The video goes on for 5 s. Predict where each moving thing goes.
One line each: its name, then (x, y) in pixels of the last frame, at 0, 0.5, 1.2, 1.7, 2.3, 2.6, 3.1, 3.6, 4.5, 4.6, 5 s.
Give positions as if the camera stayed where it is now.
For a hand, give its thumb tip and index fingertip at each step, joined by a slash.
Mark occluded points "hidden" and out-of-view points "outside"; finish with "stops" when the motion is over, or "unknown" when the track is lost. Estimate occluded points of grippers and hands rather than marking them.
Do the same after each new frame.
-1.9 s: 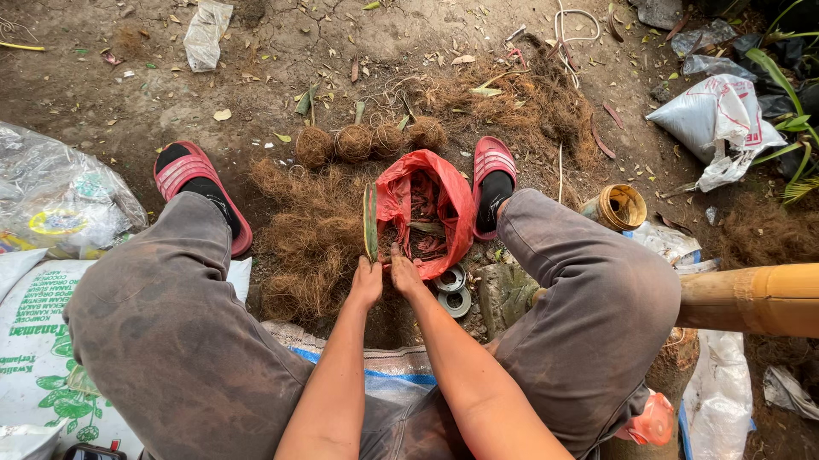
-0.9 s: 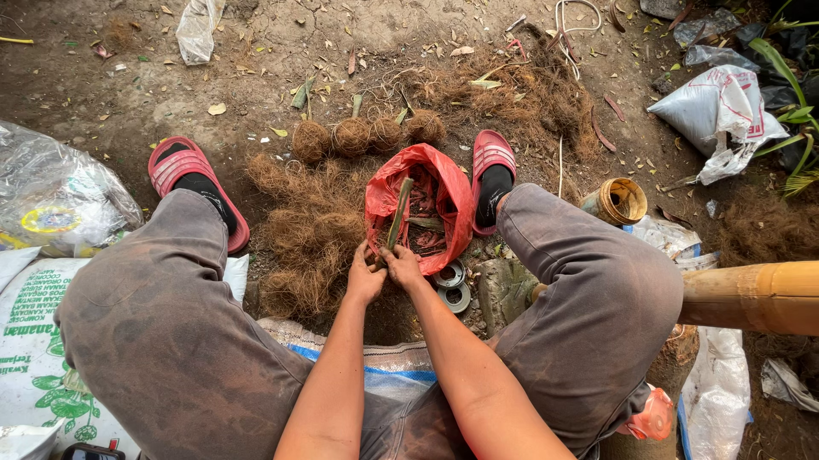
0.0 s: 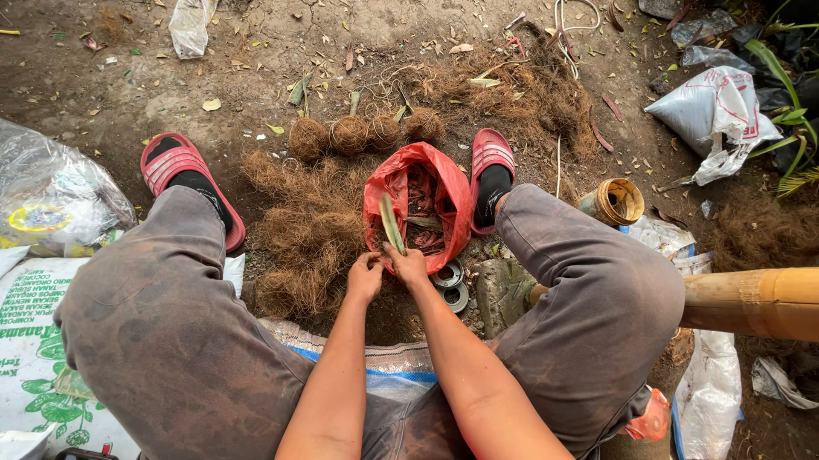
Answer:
long green snake plant cutting: (393, 231) (387, 228) (397, 225) (392, 226) (388, 236) (387, 231) (390, 228) (391, 227) (374, 221) (368, 220) (381, 222)
left hand: (380, 265)/(378, 256) (382, 266)/(380, 259) (384, 272)/(383, 264) (385, 272)/(382, 264) (385, 275)/(384, 271) (386, 275)/(385, 270) (385, 274)/(383, 271) (386, 274)/(382, 267) (372, 254)/(384, 259) stops
right hand: (386, 246)/(390, 260) (391, 251)/(397, 252) (400, 251)/(401, 257) (391, 257)/(399, 261) (387, 267)/(390, 263) (393, 257)/(393, 258) (388, 256)/(394, 262) (397, 250)/(398, 244) (376, 253)/(380, 232) (375, 255)/(375, 235) (382, 251)/(378, 246)

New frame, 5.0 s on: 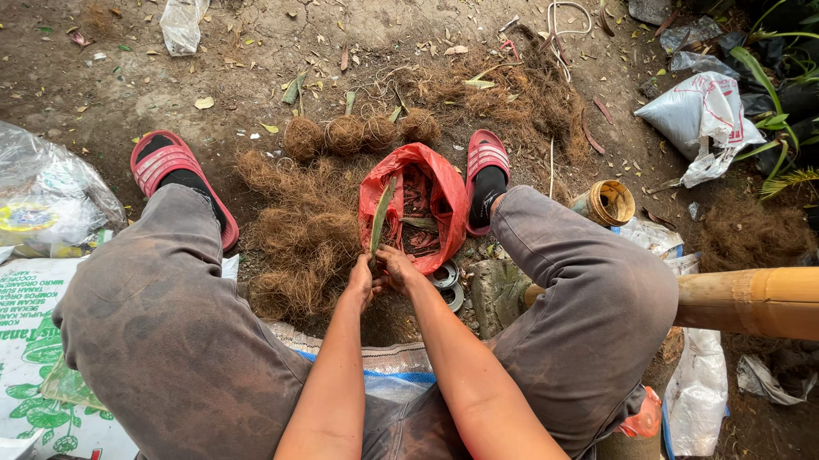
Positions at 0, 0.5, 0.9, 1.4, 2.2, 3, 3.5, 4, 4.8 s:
left hand: (367, 255)/(378, 261) (370, 261)/(381, 266) (371, 260)/(383, 267) (374, 258)/(380, 263) (374, 257)/(385, 262) (368, 258)/(376, 256) (372, 256)/(380, 266) (383, 261)/(377, 257) (376, 258)/(378, 253)
right hand: (379, 252)/(375, 247) (379, 256)/(374, 254) (384, 261)/(376, 255) (392, 251)/(386, 253) (390, 251)/(385, 256) (398, 240)/(382, 257) stops

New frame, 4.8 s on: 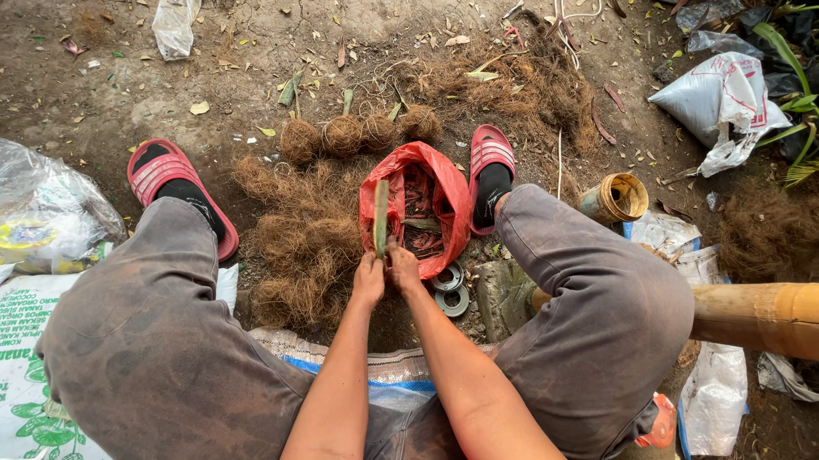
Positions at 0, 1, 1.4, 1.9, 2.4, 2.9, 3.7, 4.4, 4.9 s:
long green snake plant cutting: (380, 225) (382, 226) (377, 226) (360, 234) (371, 215) (403, 223) (397, 222) (386, 222) (381, 223)
left hand: (376, 258)/(378, 253) (363, 255)/(366, 252) (365, 252)/(362, 247) (350, 248)/(360, 252) (359, 249)/(364, 251) (370, 257)/(372, 260) (378, 265)/(379, 265) (377, 262)/(379, 261) (389, 247)/(386, 250)
right hand: (393, 238)/(382, 253) (394, 243)/(377, 265) (388, 247)/(379, 254) (366, 272)/(363, 263) (370, 261)/(382, 251) (383, 253)/(388, 258) (384, 255)/(392, 255) (381, 254)/(389, 261) (381, 264)/(386, 256)

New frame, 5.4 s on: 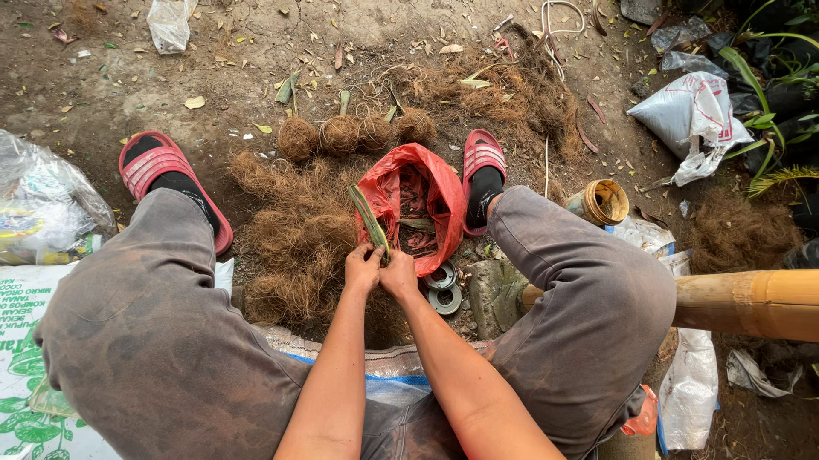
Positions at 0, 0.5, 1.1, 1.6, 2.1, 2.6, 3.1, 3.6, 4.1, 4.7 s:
long green snake plant cutting: (372, 226) (368, 232) (366, 231) (369, 225) (374, 229) (385, 224) (372, 232) (385, 225) (387, 219) (370, 234)
left hand: (381, 249)/(380, 254) (374, 248)/(367, 251) (365, 256)/(368, 259) (362, 254)/(364, 257) (366, 258)/(369, 262) stops
right hand: (372, 262)/(382, 257) (375, 263)/(389, 268) (373, 260)/(377, 257) (377, 254)/(384, 251) (381, 256)/(390, 254) (394, 260)/(403, 254) (380, 262)/(385, 257) (378, 254)/(383, 260) (381, 250)/(385, 255) (379, 259)/(391, 258)

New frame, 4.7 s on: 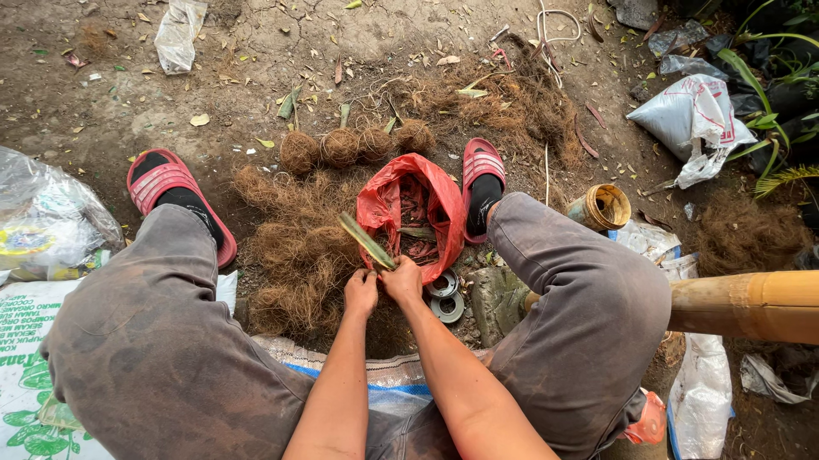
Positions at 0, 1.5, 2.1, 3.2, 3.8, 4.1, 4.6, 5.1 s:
long green snake plant cutting: (371, 245) (390, 238) (391, 232) (347, 232) (361, 231) stops
left hand: (372, 272)/(372, 274) (372, 268)/(372, 274) (375, 268)/(375, 273) (369, 267)/(366, 263) (354, 263)/(352, 255) (368, 258)/(360, 249) (367, 255)/(362, 248) (355, 255)/(358, 251)
right hand: (379, 270)/(392, 269) (379, 268)/(389, 278) (381, 266)/(395, 267) (366, 280)/(373, 260) (366, 290)/(372, 261) (369, 289)/(374, 259) (367, 290)/(375, 265) (364, 288)/(374, 268)

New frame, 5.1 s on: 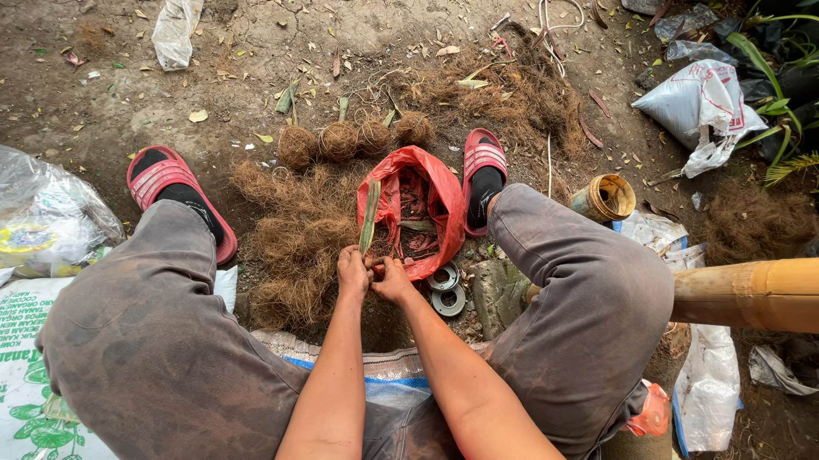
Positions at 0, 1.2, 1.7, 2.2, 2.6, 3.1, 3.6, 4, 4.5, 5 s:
long green snake plant cutting: (369, 224) (349, 231) (351, 226) (351, 223) (362, 223) (369, 225) (369, 221) (369, 222) (363, 214) (369, 211)
left hand: (357, 250)/(361, 247) (374, 257)/(363, 239) (366, 254)/(359, 246) (366, 259)/(361, 248) (367, 259)/(365, 247) (373, 255)/(365, 252) (366, 253)/(362, 243) (377, 253)/(363, 235) (367, 251)/(360, 236) (377, 245)/(364, 230)
right hand: (367, 283)/(377, 263) (372, 279)/(379, 267) (372, 280)/(378, 270) (373, 279)/(375, 270) (372, 279)/(375, 270) (369, 275)/(375, 270) (368, 278)/(373, 263) (371, 268)/(375, 261) (372, 264)/(395, 249) (380, 259)/(405, 244)

